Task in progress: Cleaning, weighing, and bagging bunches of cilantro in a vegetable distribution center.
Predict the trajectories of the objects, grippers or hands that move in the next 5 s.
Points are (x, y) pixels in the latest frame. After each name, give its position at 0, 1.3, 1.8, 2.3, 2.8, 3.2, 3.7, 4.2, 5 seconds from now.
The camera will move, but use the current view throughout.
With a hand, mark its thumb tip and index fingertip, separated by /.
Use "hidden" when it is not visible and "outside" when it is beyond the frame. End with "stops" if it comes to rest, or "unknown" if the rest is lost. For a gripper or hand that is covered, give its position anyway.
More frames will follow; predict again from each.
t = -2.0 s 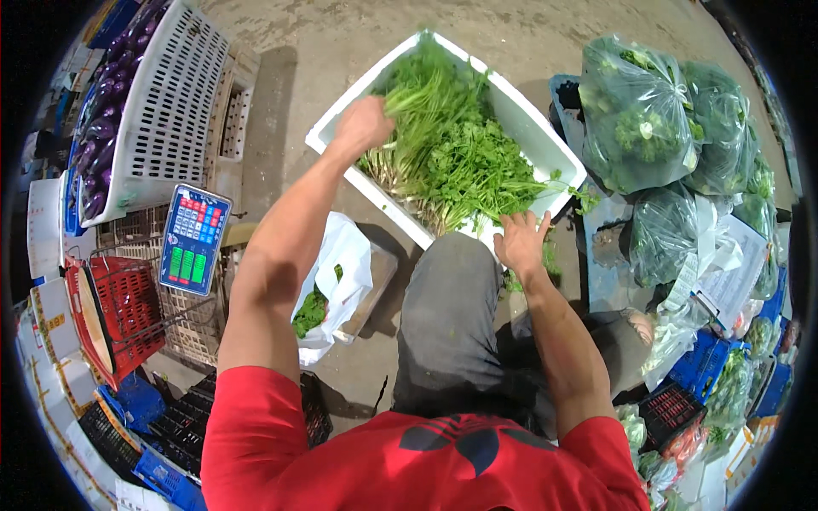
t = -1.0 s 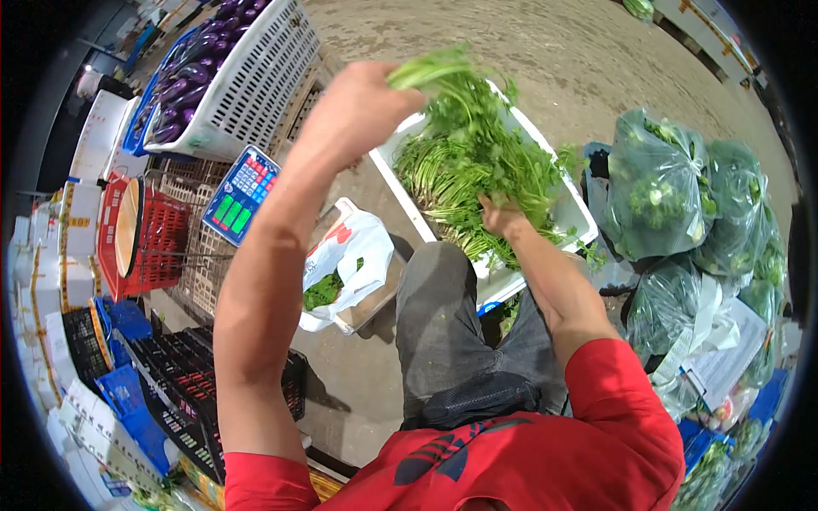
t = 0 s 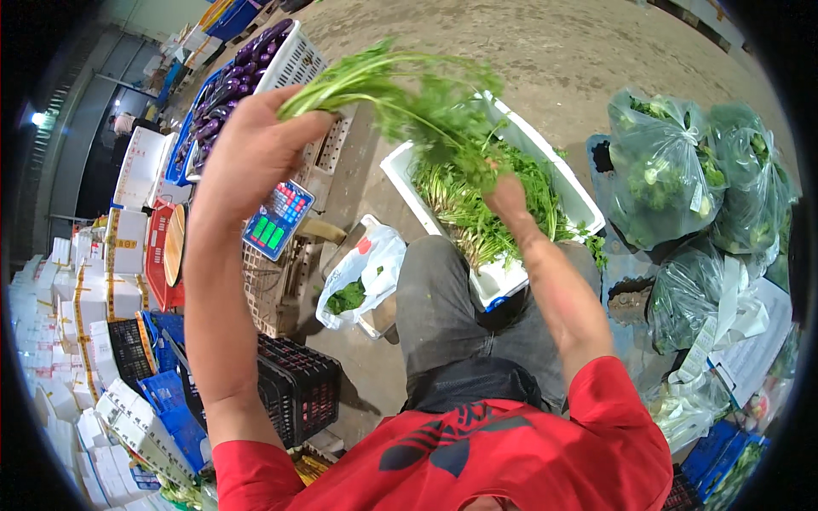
bunch of cilantro: (383, 84) (437, 286) (442, 287) (473, 273) (467, 272) (456, 273) (399, 245) (412, 242) (480, 276)
left hand: (322, 122)/(330, 115) (437, 336)/(451, 323) (438, 333)/(451, 321) (465, 344)/(463, 318) (454, 327)/(453, 300) (446, 315)/(448, 287) (392, 264)/(397, 268) (397, 297)/(406, 271) (469, 332)/(464, 297)
right hand: (485, 185)/(487, 171) (441, 313)/(435, 307) (447, 317)/(440, 317) (504, 264)/(511, 254) (524, 257)/(522, 250) (511, 275)/(497, 266) (596, 321)/(591, 323) (615, 359)/(618, 352) (519, 287)/(528, 280)

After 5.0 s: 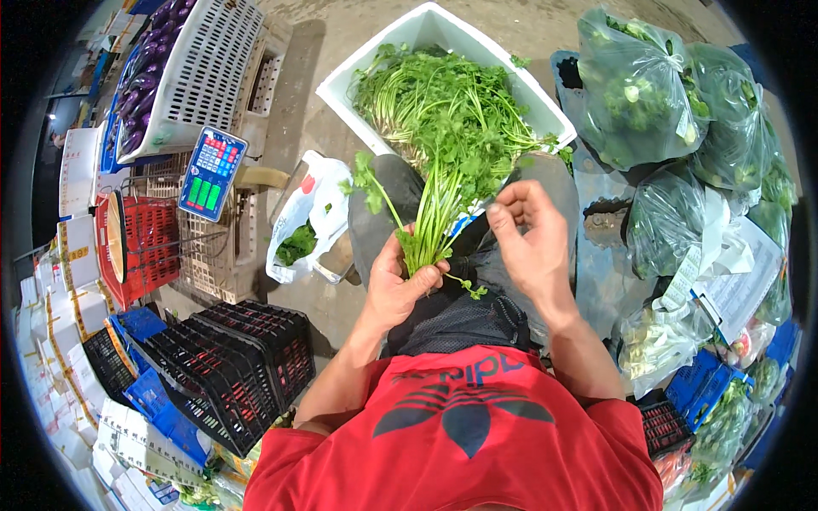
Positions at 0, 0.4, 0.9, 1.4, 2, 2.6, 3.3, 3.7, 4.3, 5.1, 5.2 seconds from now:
bunch of cilantro: (441, 202) (447, 188) (433, 184) (411, 191) (379, 166) (497, 203) (471, 193) (418, 184) (354, 112) (467, 182) (460, 189)
left hand: (438, 268)/(426, 227) (447, 271)/(435, 235) (431, 244)/(415, 218) (419, 219)/(416, 205) (396, 193)/(386, 176) (456, 272)/(440, 239) (464, 278)/(472, 269) (439, 230)/(448, 222) (400, 185)/(401, 161) (454, 250)/(457, 231) (449, 243)/(455, 231)
right hand: (491, 210)/(500, 201) (472, 180)/(486, 182) (479, 186)/(479, 186) (457, 313)/(462, 285) (632, 274)/(631, 275) (502, 212)/(472, 215) (487, 213)/(455, 201) (492, 217)/(466, 220) (605, 273)/(604, 283) (468, 198)/(449, 196) (475, 199)/(466, 194)

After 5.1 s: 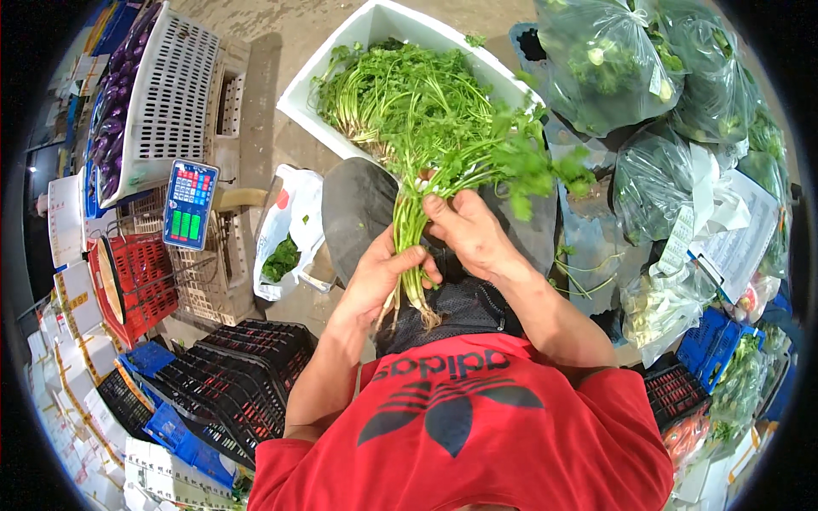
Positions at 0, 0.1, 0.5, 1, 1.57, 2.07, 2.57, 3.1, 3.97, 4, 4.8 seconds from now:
bunch of cilantro: (428, 176) (422, 184) (395, 196) (391, 187) (385, 189) (332, 176) (367, 191) (375, 183) (324, 173) (320, 173) (422, 195)
left hand: (425, 248)/(427, 227) (419, 242)/(425, 228) (383, 233)/(404, 223) (366, 236)/(389, 225) (372, 226)/(391, 217) (323, 212)/(341, 202) (352, 232)/(380, 226) (356, 232)/(388, 222) (325, 208)/(345, 205) (318, 208)/(336, 204) (427, 264)/(425, 245)
right hand: (430, 194)/(413, 193) (438, 192)/(431, 188) (453, 197)/(448, 199) (439, 175)/(438, 181) (442, 204)/(439, 191) (584, 265)/(576, 249) (508, 213)/(506, 205) (419, 185)/(408, 176) (450, 288)/(441, 284) (472, 287)/(463, 282) (431, 270)/(423, 222)

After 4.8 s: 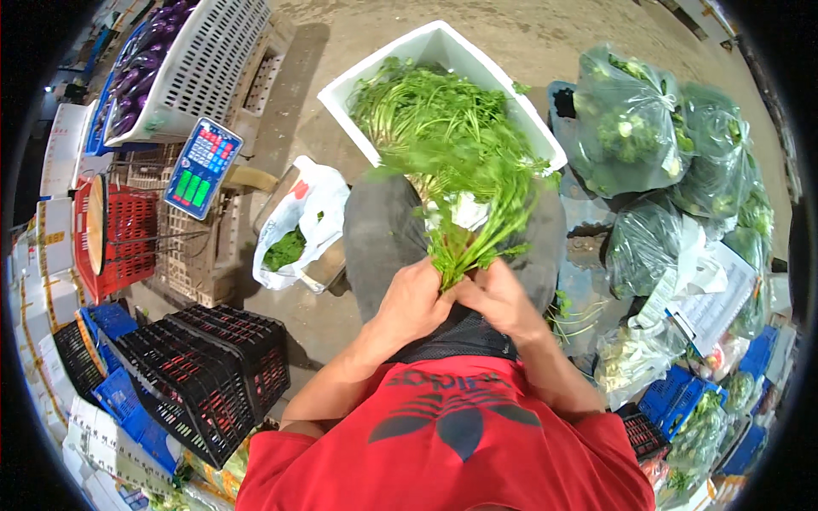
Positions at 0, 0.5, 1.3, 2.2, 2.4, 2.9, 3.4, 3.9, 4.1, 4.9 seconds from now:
bunch of cilantro: (470, 217) (463, 163) (273, 246) (254, 227) stops
white plastic bag: (300, 226) (300, 226) (257, 260) (267, 219) stops
bunch of cilantro: hidden hidden hidden hidden hidden hidden (486, 116) (474, 116) (480, 77) (568, 51)
left hand: (455, 282)/(455, 263) (299, 257)/(256, 246) (204, 281)/(205, 252) (248, 289)/(237, 287) (284, 281)/(268, 272) (369, 252)/(358, 232) (374, 159)/(350, 132) (390, 147)/(372, 123) (385, 148)/(370, 126) (509, 123)/(488, 96)
right hand: (462, 286)/(456, 242) (452, 171)/(442, 174) (273, 267)/(270, 260) (495, 143)/(499, 143) (500, 192)/(505, 186) (511, 189)/(513, 187) (507, 123)/(504, 122) (484, 137)/(495, 138) (507, 80)/(514, 76) (634, 83)/(624, 67)

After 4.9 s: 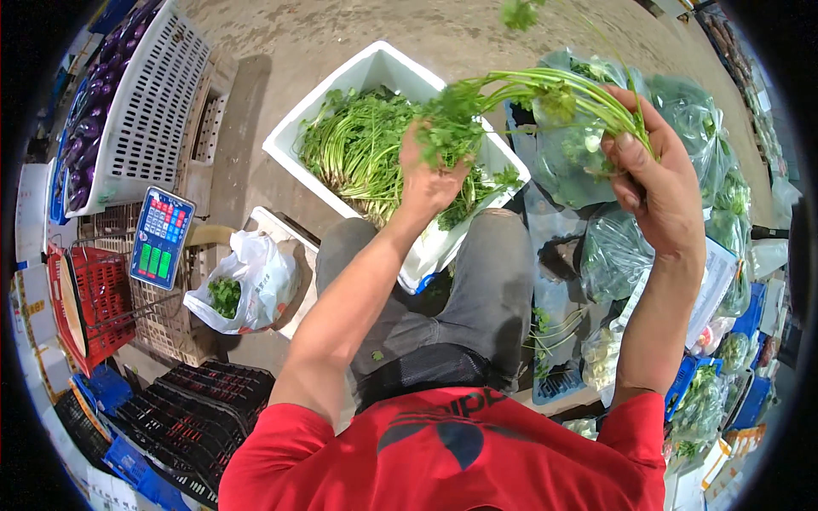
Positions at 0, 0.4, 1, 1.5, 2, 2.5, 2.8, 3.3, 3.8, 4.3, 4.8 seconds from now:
bunch of cilantro: (543, 92) (610, 143) (578, 187) (532, 202) (529, 201) (530, 202) (526, 197) (525, 200) (569, 186) (429, 239) (388, 259)
left hand: (476, 157)/(452, 129) (469, 197)/(470, 191) (404, 184)/(393, 182) (381, 172)/(365, 158) (421, 192)/(418, 186) (360, 195)/(359, 194) (366, 190)/(364, 184) (343, 163)/(335, 171) (311, 77)/(312, 98) (438, 298)/(438, 290) (404, 303)/(410, 288)
right hand: (623, 134)/(607, 103) (728, 213)/(707, 155) (560, 240)/(548, 235) (527, 246)/(520, 243) (527, 244)/(519, 241) (529, 243)/(520, 240) (526, 241)/(517, 238) (522, 240)/(514, 237) (538, 218)/(521, 217) (450, 292)/(425, 262) (437, 296)/(424, 273)

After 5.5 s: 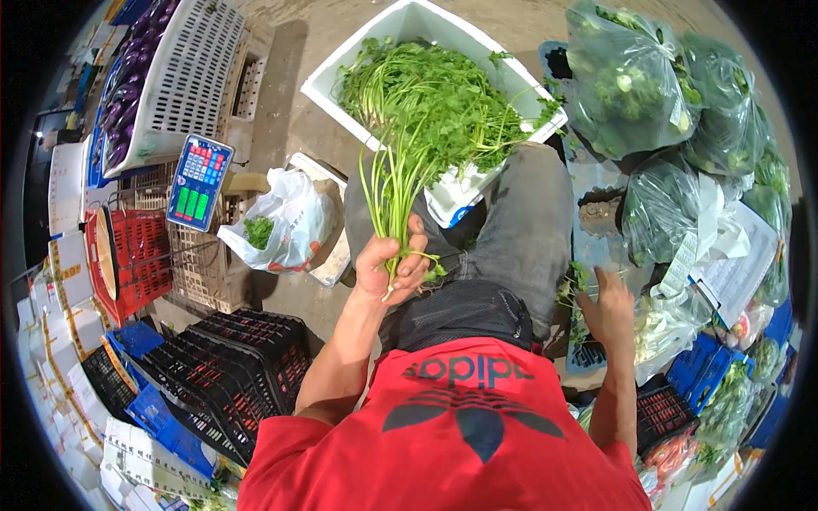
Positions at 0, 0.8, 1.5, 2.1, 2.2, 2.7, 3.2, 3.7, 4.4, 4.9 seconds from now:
bunch of cilantro: (399, 181) (394, 182) (408, 172) (446, 171) (422, 179) (394, 174) (353, 162) (436, 147) (455, 167) (434, 164)
left hand: (391, 239)/(417, 228) (411, 223)/(419, 217) (430, 241)/(434, 223) (443, 251)/(448, 234) (437, 249)/(441, 229) (406, 204)/(415, 213) (377, 190)/(379, 198) (429, 235)/(423, 214) (448, 267)/(452, 254) (438, 255)/(436, 233)
right hand: (586, 291)/(592, 272) (488, 263)/(494, 251) (553, 239)/(559, 216) (476, 161)/(477, 160) (488, 159)/(484, 160) (509, 205)/(504, 195) (690, 239)/(685, 227) (435, 245)/(426, 213) (470, 211)/(436, 178) (476, 154)/(474, 133)

